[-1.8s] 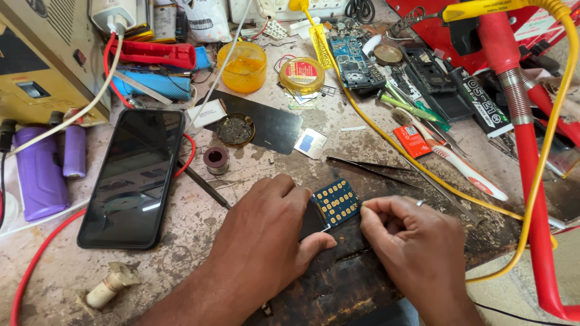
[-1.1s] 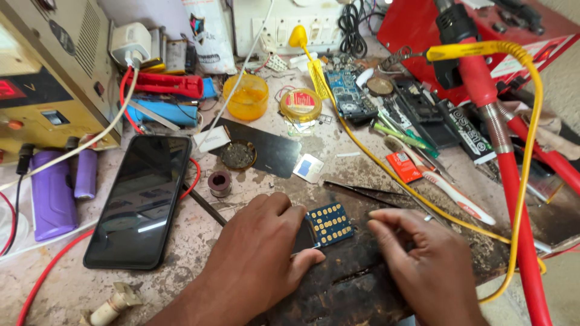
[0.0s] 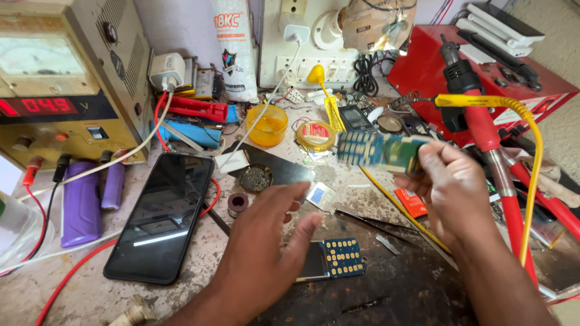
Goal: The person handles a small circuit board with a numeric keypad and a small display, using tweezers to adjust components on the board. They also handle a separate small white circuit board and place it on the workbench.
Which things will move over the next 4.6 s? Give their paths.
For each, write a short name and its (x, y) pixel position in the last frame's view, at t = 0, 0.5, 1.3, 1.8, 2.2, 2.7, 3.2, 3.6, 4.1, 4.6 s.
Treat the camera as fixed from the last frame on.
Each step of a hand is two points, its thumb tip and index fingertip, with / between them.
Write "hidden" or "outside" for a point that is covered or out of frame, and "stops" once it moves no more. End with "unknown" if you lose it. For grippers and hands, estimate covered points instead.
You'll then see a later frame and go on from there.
blue and green spare circuit board: (381, 151) (387, 130) (381, 117) stops
small white keypad dome sheet: hidden hidden hidden hidden hidden hidden hidden (411, 149) (424, 139) (376, 161)
left hand: (316, 219)/(305, 183) (317, 225)/(312, 191) (266, 195)/(272, 165) (242, 183)/(224, 146) (264, 199)/(263, 162) (284, 202)/(282, 171) (292, 205)/(290, 174) (291, 206)/(290, 178) (295, 208)/(295, 180) (293, 213)/(292, 190)
right hand: (425, 146)/(409, 143) (419, 135)/(415, 129) (368, 160)/(370, 160) (457, 177)/(457, 160) (512, 169)/(498, 158) (450, 174)/(449, 156) (443, 168)/(433, 161) (412, 159)/(416, 147) (431, 148)/(442, 131) (378, 174)/(377, 163)

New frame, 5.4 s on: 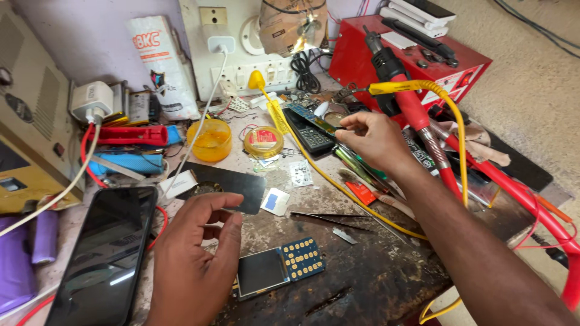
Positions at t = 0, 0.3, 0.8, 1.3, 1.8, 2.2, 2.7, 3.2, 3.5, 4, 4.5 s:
blue and green spare circuit board: (315, 120) (314, 122) (328, 121) (289, 136) (268, 150) stops
off-white perforated keypad membrane: hidden hidden hidden hidden hidden (261, 178) (240, 202) (240, 209) (247, 209) (243, 209) (247, 214)
left hand: (236, 221)/(237, 201) (211, 210)/(211, 191) (186, 205)/(181, 181) (193, 206)/(189, 184) (206, 210)/(199, 188) (227, 213)/(224, 192) (231, 215)/(227, 194) (224, 215)/(220, 189) (228, 218)/(213, 185) (223, 217)/(200, 182) (222, 216)/(201, 184)
right hand: (340, 135)/(346, 126) (327, 134)/(333, 125) (355, 121)/(357, 115) (300, 161)/(303, 157) (269, 175)/(271, 170) (278, 179)/(280, 168) (267, 205)/(257, 186) (260, 201)/(259, 197) (275, 183)/(261, 173) (273, 199)/(268, 187) (266, 211)/(256, 188)

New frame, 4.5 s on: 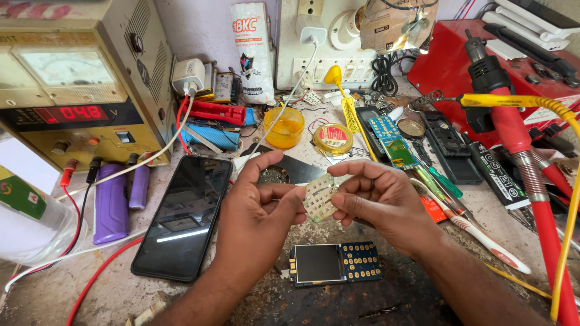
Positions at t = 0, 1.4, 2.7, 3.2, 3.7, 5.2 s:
blue keypad circuit board with display: (338, 263) (339, 247) (331, 237) (331, 237) (331, 228) (338, 235)
off-white perforated keypad membrane: (321, 197) (374, 226) (352, 234) (351, 233) (351, 234) (365, 181)
left hand: (301, 194)/(282, 159) (343, 277)/(338, 192) (331, 258)/(339, 235) (330, 257)/(336, 237) (332, 257)/(333, 242) (334, 255)/(333, 205)
right hand: (340, 198)/(331, 174) (386, 215)/(379, 213) (369, 230)/(365, 224) (368, 228)/(364, 223) (365, 229)/(362, 221) (390, 197)/(387, 188)

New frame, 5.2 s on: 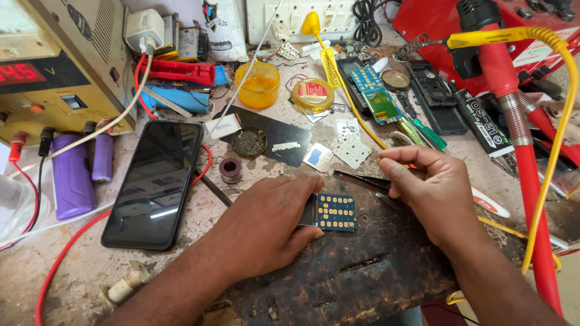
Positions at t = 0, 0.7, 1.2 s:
left hand: (319, 236)/(317, 182) (311, 232)/(313, 153) (310, 225)/(311, 146)
right hand: (380, 168)/(376, 159) (346, 233)/(351, 160) (344, 225)/(356, 152)

